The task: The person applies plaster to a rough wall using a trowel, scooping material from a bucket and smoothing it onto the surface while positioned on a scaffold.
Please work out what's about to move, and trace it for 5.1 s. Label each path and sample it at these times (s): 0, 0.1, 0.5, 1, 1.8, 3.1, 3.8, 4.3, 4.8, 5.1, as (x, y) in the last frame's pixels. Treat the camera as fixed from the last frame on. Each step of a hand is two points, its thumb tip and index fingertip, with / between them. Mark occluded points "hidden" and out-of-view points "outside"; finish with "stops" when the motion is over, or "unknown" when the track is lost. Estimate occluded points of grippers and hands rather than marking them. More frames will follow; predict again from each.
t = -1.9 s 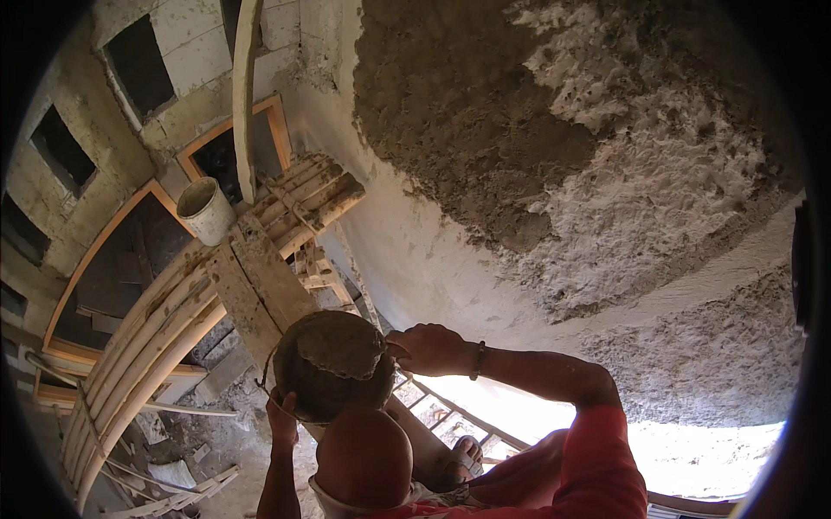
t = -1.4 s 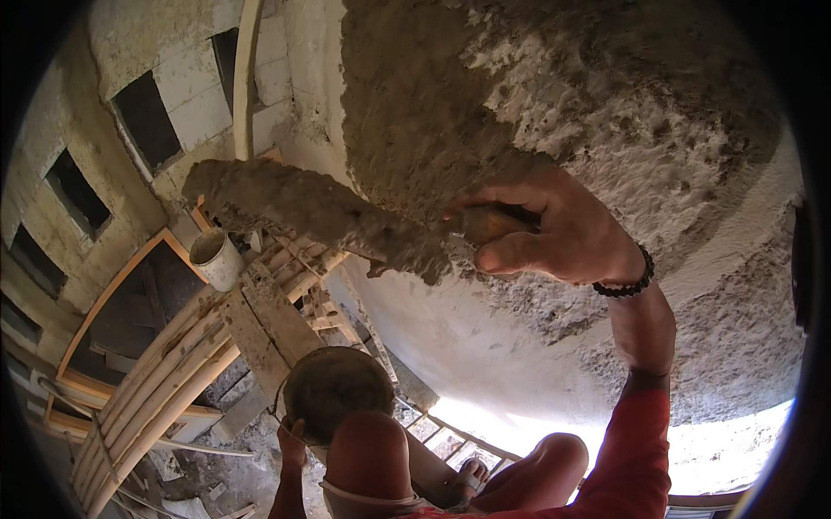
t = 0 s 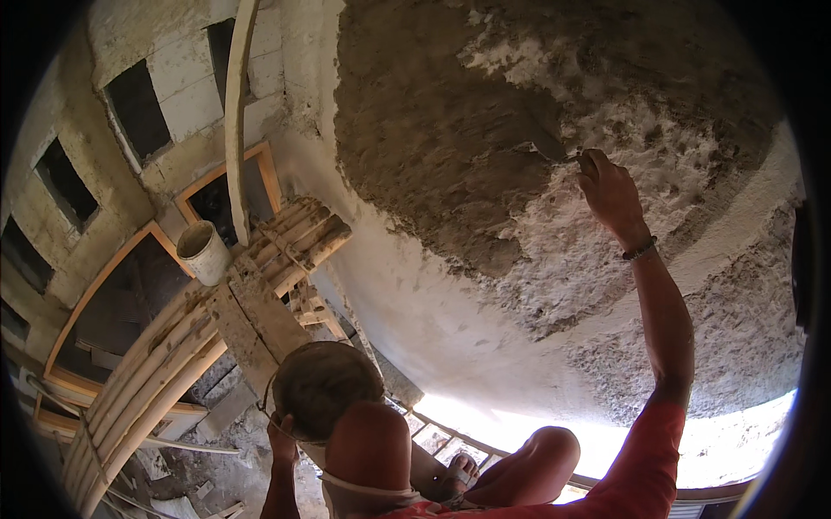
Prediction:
dark plaster bucket with wire handle: (327, 388) (328, 388) (326, 384) (321, 388) (341, 383) (325, 385) (336, 383) (348, 383) (336, 387) (330, 381)
steel trowel with wooden handle: (554, 147) (570, 143) (338, 241) (526, 150) (356, 399) (492, 102) (394, 352) (358, 395) (370, 386) (361, 310)
left hand: (290, 416)/(290, 410) (291, 415)/(291, 410) (288, 413)/(288, 408) (287, 418)/(286, 410) (311, 406)/(304, 395) (288, 409)/(289, 406) (305, 405)/(299, 394) (318, 409)/(310, 398) (297, 411)/(293, 401) (292, 406)/(291, 399)
right hand: (583, 175)/(588, 153) (599, 174)/(604, 148) (482, 254)/(476, 176) (541, 185)/(543, 167) (378, 402)/(374, 390) (558, 129)/(542, 116) (433, 352)/(425, 346) (382, 392)/(374, 386) (402, 393)/(393, 382) (414, 331)/(413, 304)

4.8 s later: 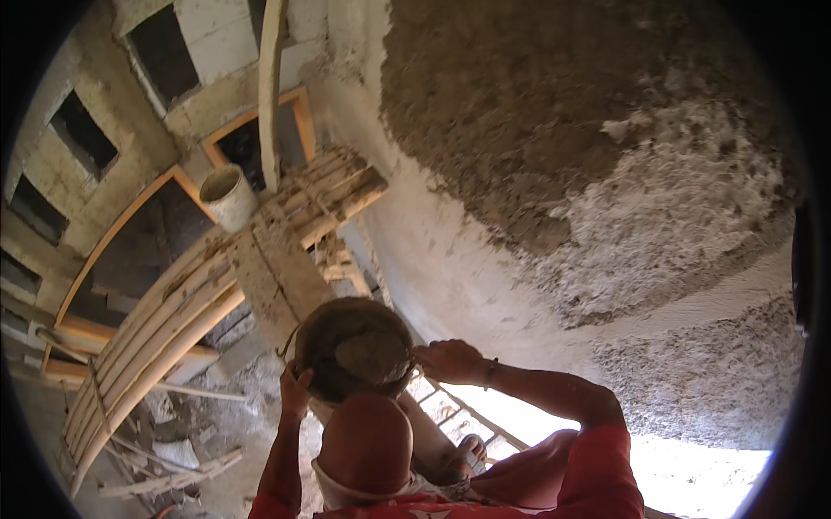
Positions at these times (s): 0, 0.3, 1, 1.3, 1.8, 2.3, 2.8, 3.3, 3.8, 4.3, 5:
dark plaster bucket with wire handle: (353, 350) (347, 343) (352, 341) (345, 346) (346, 351) (371, 345) (364, 348) (353, 350) (349, 350) (345, 346) (415, 359)
steel trowel with wooden handle: (391, 356) (399, 281) hidden (602, 162) (369, 311) (419, 308) (382, 370) (374, 355) (421, 339) (629, 261) (459, 349)
left hand: (309, 373)/(307, 362) (304, 367)/(304, 359) (304, 367)/(304, 358) (293, 371)/(300, 363) (339, 392)/(326, 381) (347, 382)/(336, 362) (339, 386)/(330, 367) (333, 385)/(329, 375) (336, 381)/(344, 376) (332, 388)/(336, 376) (377, 377)/(377, 369)
right hand: (425, 367)/(416, 354) (457, 311)/(459, 280) unknown

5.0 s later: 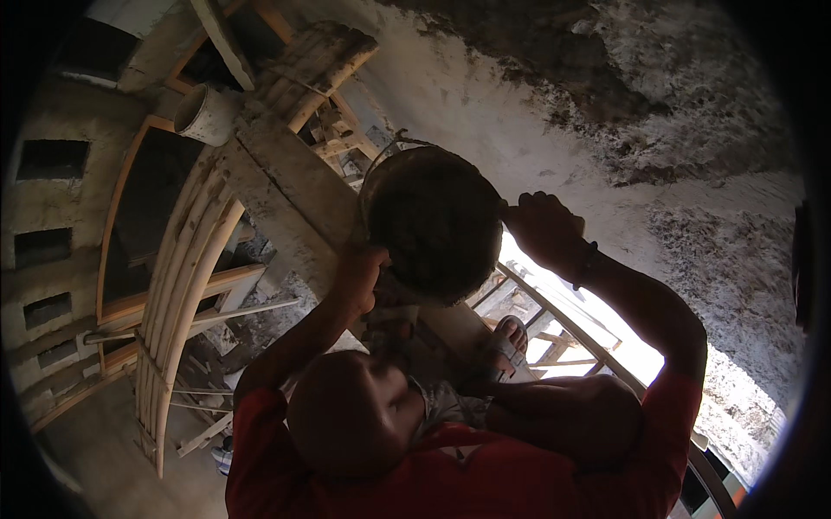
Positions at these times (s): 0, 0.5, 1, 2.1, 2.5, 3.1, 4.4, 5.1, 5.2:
dark plaster bucket with wire handle: (431, 226) (462, 231) (441, 224) (512, 226) (524, 238) (512, 222) (497, 248) (500, 254) (498, 255)
steel trowel with wooden handle: (486, 208) (488, 241) (490, 217) (568, 211) (528, 248) (553, 230) (561, 109) (694, 45) (718, 34)
left hand: (385, 254)/(387, 243) (418, 254)/(418, 227) (395, 253)/(395, 223) (459, 224)/(467, 190) (477, 234)/(483, 205) (457, 220)/(460, 195) (449, 263)/(446, 221) (452, 267)/(446, 218) (454, 269)/(449, 219)
right hand: (518, 222)/(513, 214) (525, 270)/(525, 251) (543, 258)/(543, 224) (597, 245)/(595, 229) (558, 283)/(557, 265) (594, 272)/(593, 244) (593, 140)/(595, 128) (733, 104)/(732, 80) unknown

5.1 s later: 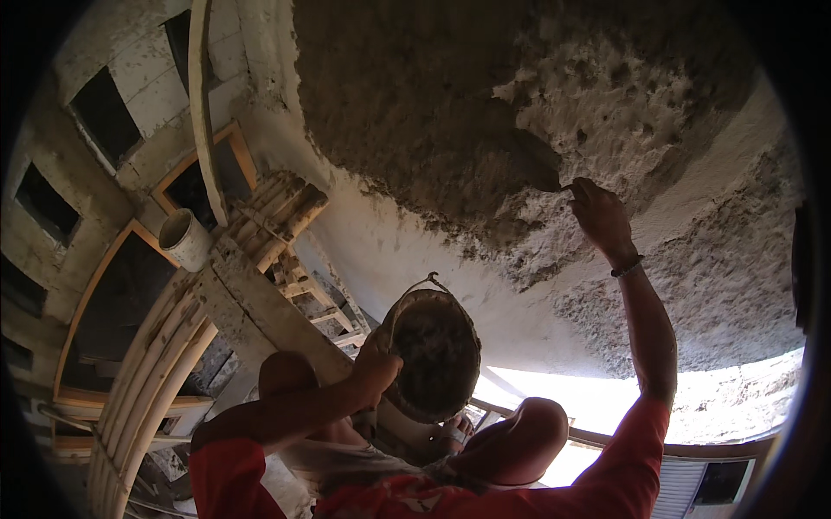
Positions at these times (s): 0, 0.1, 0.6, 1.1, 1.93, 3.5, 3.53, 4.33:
dark plaster bucket with wire handle: (430, 354) (429, 355) (417, 361) (424, 351) (438, 324) (442, 350) (443, 350) (448, 352)
steel trowel with wooden handle: (544, 173) (558, 157) (486, 212) (477, 305) (456, 337) (485, 326) (485, 324) (469, 358)
left hand: (399, 366)/(390, 337) (400, 367)/(392, 337) (388, 369)/(382, 348) (397, 354)/(394, 329) (404, 340)/(403, 308) (409, 361)/(401, 333) (411, 359)/(404, 331) (415, 355)/(410, 331)
right hand: (576, 200)/(575, 181) (592, 191)/(592, 171) (540, 224)/(529, 199) (527, 315)/(519, 294) (479, 353)/(477, 339) (512, 347)/(508, 340) (509, 345)/(504, 338) (497, 377)/(496, 366)

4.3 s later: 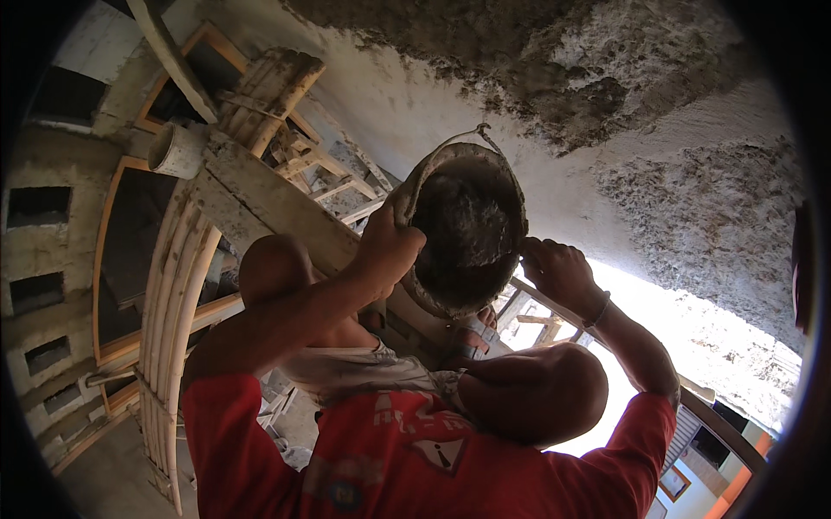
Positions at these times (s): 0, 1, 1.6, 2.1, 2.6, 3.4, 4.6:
dark plaster bucket with wire handle: (461, 230) (438, 221) (462, 212) (457, 216) (463, 210) (432, 212) (444, 228)
steel trowel with wooden handle: (491, 236) (701, 91) (512, 213) (476, 237) (500, 219) (690, 55) (652, 69)
left hand: (415, 233)/(411, 201) (390, 236)/(387, 208) (418, 221)/(420, 166) (412, 222)/(412, 183) (411, 221)/(411, 180) (386, 229)/(382, 198) (396, 237)/(388, 210)
right hand: (526, 266)/(526, 250) (712, 148)/(711, 129) (540, 229)/(540, 222) (511, 267)/(510, 253) (535, 249)/(534, 227) (717, 115)/(711, 94) (689, 129)/(692, 103)

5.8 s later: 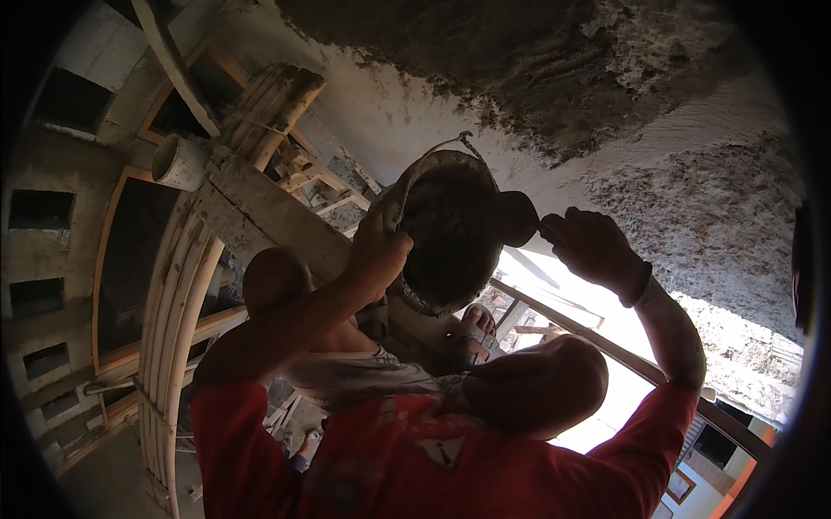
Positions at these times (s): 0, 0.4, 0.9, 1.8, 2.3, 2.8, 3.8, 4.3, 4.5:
dark plaster bucket with wire handle: (443, 232) (450, 226) (454, 222) (402, 254) (425, 249) (423, 257) (402, 288) (422, 243) (436, 232)
steel trowel with wooden handle: (518, 219) (490, 223) (475, 233) (593, 164) (537, 202) (575, 170) (551, 142) (486, 212) (479, 228)
left hand: (402, 241)/(398, 200) (410, 233)/(407, 187) (411, 231)/(413, 195) (350, 281)/(342, 244) (373, 272)/(366, 257) (371, 282)/(358, 242) (353, 319)/(347, 282) (386, 266)/(376, 234) (400, 250)/(394, 216)
right hand: (558, 245)/(552, 230) (512, 243)/(513, 234) (500, 261)/(502, 242) (618, 191)/(615, 180) (561, 222)/(561, 213) (601, 197)/(600, 185) (566, 162)/(563, 144) (524, 233)/(522, 226) (500, 243)/(500, 237)

